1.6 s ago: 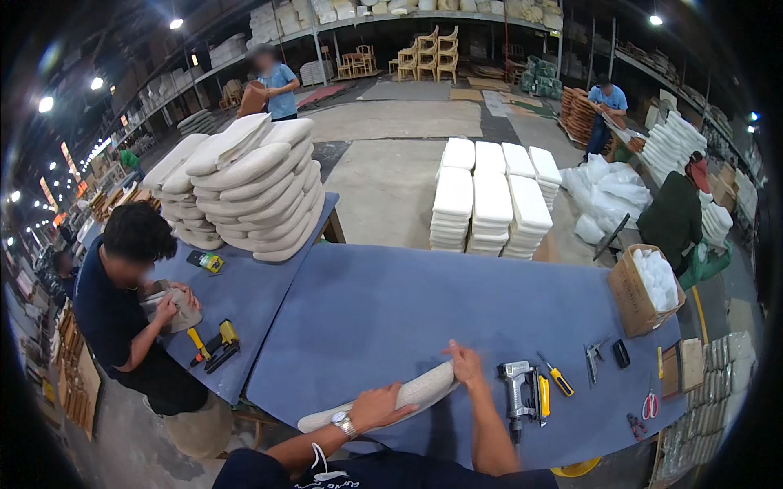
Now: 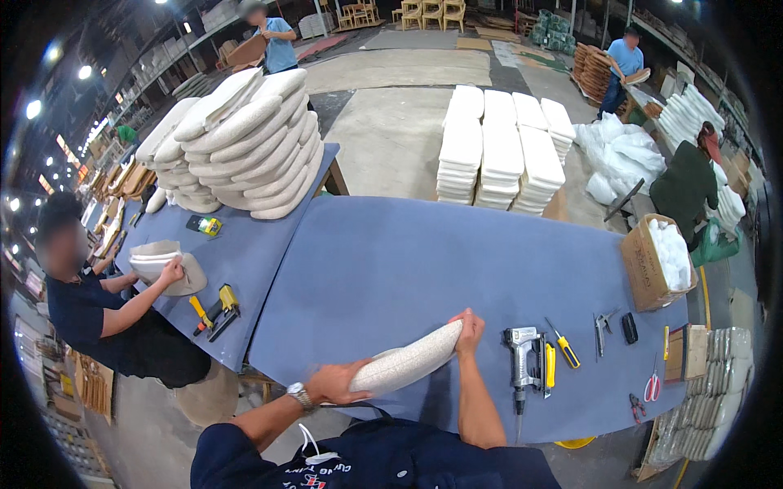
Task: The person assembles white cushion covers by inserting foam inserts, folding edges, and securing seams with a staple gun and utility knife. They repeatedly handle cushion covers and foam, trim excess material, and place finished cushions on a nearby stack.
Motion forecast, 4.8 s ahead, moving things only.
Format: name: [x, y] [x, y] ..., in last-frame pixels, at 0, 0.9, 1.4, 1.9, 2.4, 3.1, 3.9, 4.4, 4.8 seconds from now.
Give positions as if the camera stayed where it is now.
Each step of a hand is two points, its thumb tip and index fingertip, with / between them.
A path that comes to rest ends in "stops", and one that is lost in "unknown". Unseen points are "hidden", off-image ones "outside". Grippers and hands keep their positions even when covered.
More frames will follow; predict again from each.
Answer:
cream fabric-covered cushion: [401, 364] [395, 373] [396, 370] [402, 367] [402, 367] [402, 370] [396, 373] [393, 368] [379, 367]
left hand: [373, 395]/[370, 361] [420, 384]/[415, 348] [339, 409]/[326, 384] [355, 409]/[347, 376] [356, 406]/[346, 373] [356, 406]/[348, 379] [360, 413]/[351, 383] [405, 391]/[397, 351] [464, 353]/[460, 321]
right hand: [469, 309]/[450, 322] [478, 317]/[458, 331] [476, 313]/[458, 326] [473, 315]/[454, 326] [474, 316]/[454, 327] [479, 312]/[461, 330] [462, 322]/[454, 330] [459, 315]/[455, 314] [475, 310]/[465, 309]

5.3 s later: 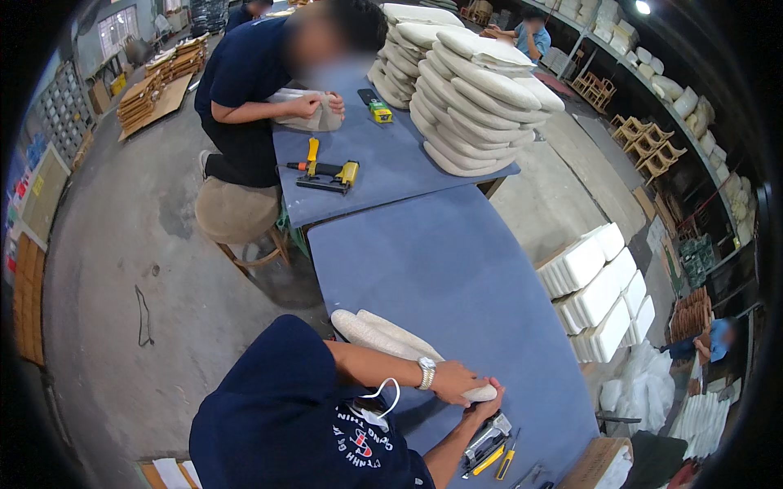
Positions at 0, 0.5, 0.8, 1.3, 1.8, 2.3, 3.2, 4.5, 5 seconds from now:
cream fabric-covered cushion: [406, 348] [399, 374] [403, 376] [405, 355] [393, 353] [394, 357] [384, 358] [375, 398] [335, 485]
left hand: [465, 405]/[483, 382] [358, 328]/[348, 318] [368, 325]/[366, 306] [379, 298]/[373, 280] [362, 296]/[360, 277] [359, 299]/[358, 279] [367, 287]/[360, 288] [410, 313]/[407, 327] [427, 469]/[420, 472]
right hand: [504, 388]/[492, 379] [493, 407]/[482, 399] [485, 418]/[480, 406] [453, 407]/[455, 411] [446, 407]/[443, 419] [439, 412]/[436, 421] [424, 426]/[412, 434] [351, 474]/[355, 467] [259, 481]/[270, 476]

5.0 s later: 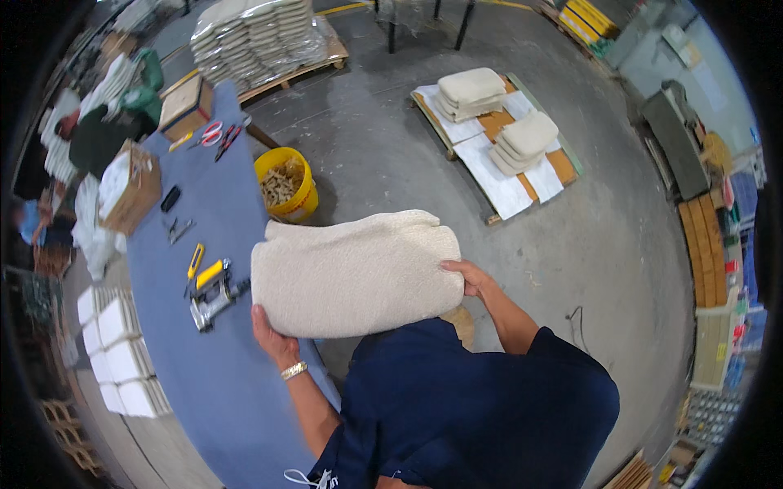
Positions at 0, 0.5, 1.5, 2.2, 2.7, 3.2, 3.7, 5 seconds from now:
cream fabric-covered cushion: [356, 276] [449, 125] [567, 63] [528, 105] hidden hidden hidden hidden
left hand: [258, 303]/[267, 293] [359, 203]/[361, 212] [357, 126]/[357, 134] [409, 142]/[399, 149] [395, 195]/[390, 205] [423, 303]/[428, 306] [406, 348]/[404, 344] unknown
right hand: [442, 264]/[433, 261] [500, 236]/[494, 240] [565, 121]/[569, 130] [495, 161]/[497, 161] [411, 140]/[409, 144] [249, 158]/[253, 163] [98, 233]/[106, 237] [114, 370]/[124, 387]

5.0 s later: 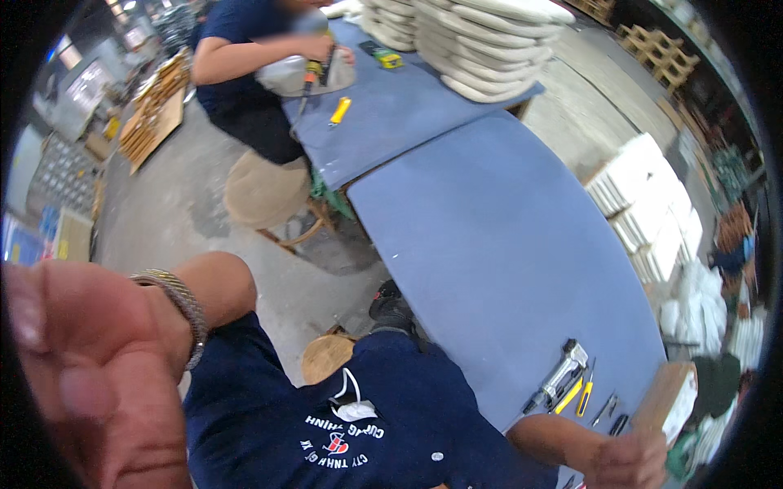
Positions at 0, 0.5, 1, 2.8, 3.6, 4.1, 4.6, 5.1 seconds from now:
cream fabric-covered cushion: outside outside outside [537, 137] [545, 299] [548, 296] [542, 299] [525, 264]
silver pneumatic staple gun: [562, 375] [562, 375] [562, 375] [562, 375] [562, 375] [563, 373] [574, 374] [591, 377]
yellow-handled screwdriver: [586, 394] [586, 394] [586, 394] [586, 394] [598, 406] stops
right hand: outside [463, 270]/[476, 262] [464, 267]/[474, 265] [516, 369]/[524, 368] [574, 405]/[583, 406] [537, 386]/[550, 373] [613, 323]/[628, 291] [628, 269]/[623, 254]

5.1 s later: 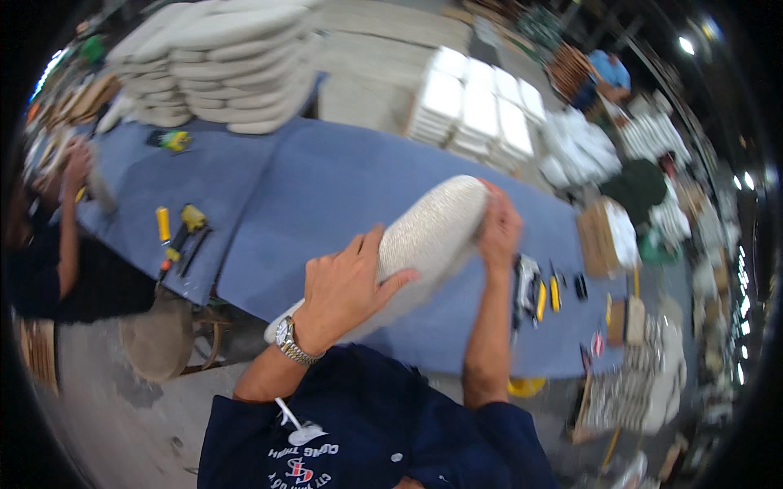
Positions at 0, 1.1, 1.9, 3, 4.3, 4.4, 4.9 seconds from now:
cream fabric-covered cushion: [398, 254] [422, 230] [369, 231] [423, 270] [404, 299] [413, 299] [459, 306]
left hand: [414, 277]/[381, 232] [401, 282]/[396, 225] [394, 284]/[372, 204] [450, 278]/[455, 227] [483, 214]/[460, 222] [493, 222]/[470, 232] [547, 281]/[522, 284]
right hand: [492, 198]/[478, 187] [507, 153]/[493, 153] [424, 195]/[427, 170] [514, 221]/[481, 222] [471, 236]/[457, 248] [481, 239]/[461, 252] [519, 306]/[497, 320]

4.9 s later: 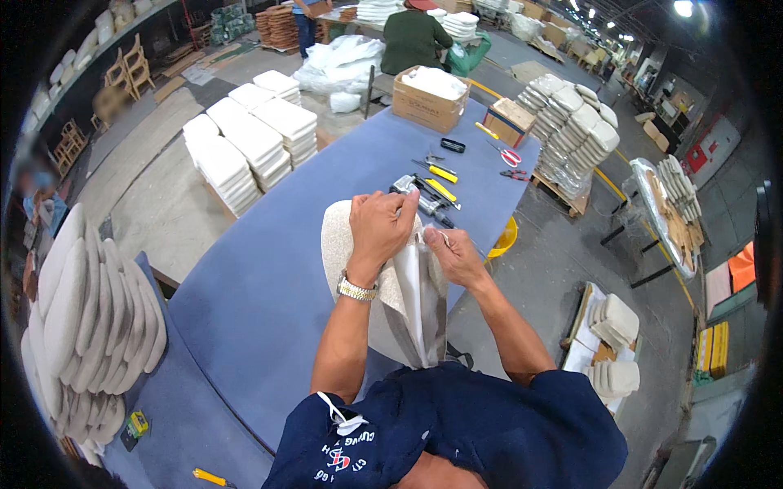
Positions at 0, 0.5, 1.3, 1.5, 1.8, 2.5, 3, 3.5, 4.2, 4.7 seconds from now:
cream fabric-covered cushion: [394, 284] [390, 284] [362, 275] [364, 260] [361, 241] [351, 224] [337, 238] [329, 237] [322, 237] [320, 239]
silver pneumatic staple gun: [420, 198] [420, 198] [420, 198] [420, 198] [420, 198] [420, 198] [420, 198] [420, 198] [392, 188] [328, 194]
left hand: [418, 197]/[407, 218] [400, 183]/[403, 211] [328, 190]/[334, 199] [339, 202]/[339, 193] [335, 195]/[341, 196] [336, 203]/[343, 206] [304, 203]/[315, 204] [312, 212]/[312, 204] [312, 218]/[306, 199] [315, 222]/[308, 197]
right hand: [424, 233]/[425, 254] [395, 249]/[410, 261] [344, 201]/[336, 216] [347, 202]/[338, 215] [349, 197]/[340, 210] [341, 204]/[349, 213] [326, 230]/[330, 228] [324, 227]/[327, 226] [393, 201]/[390, 185] [339, 208]/[321, 191]

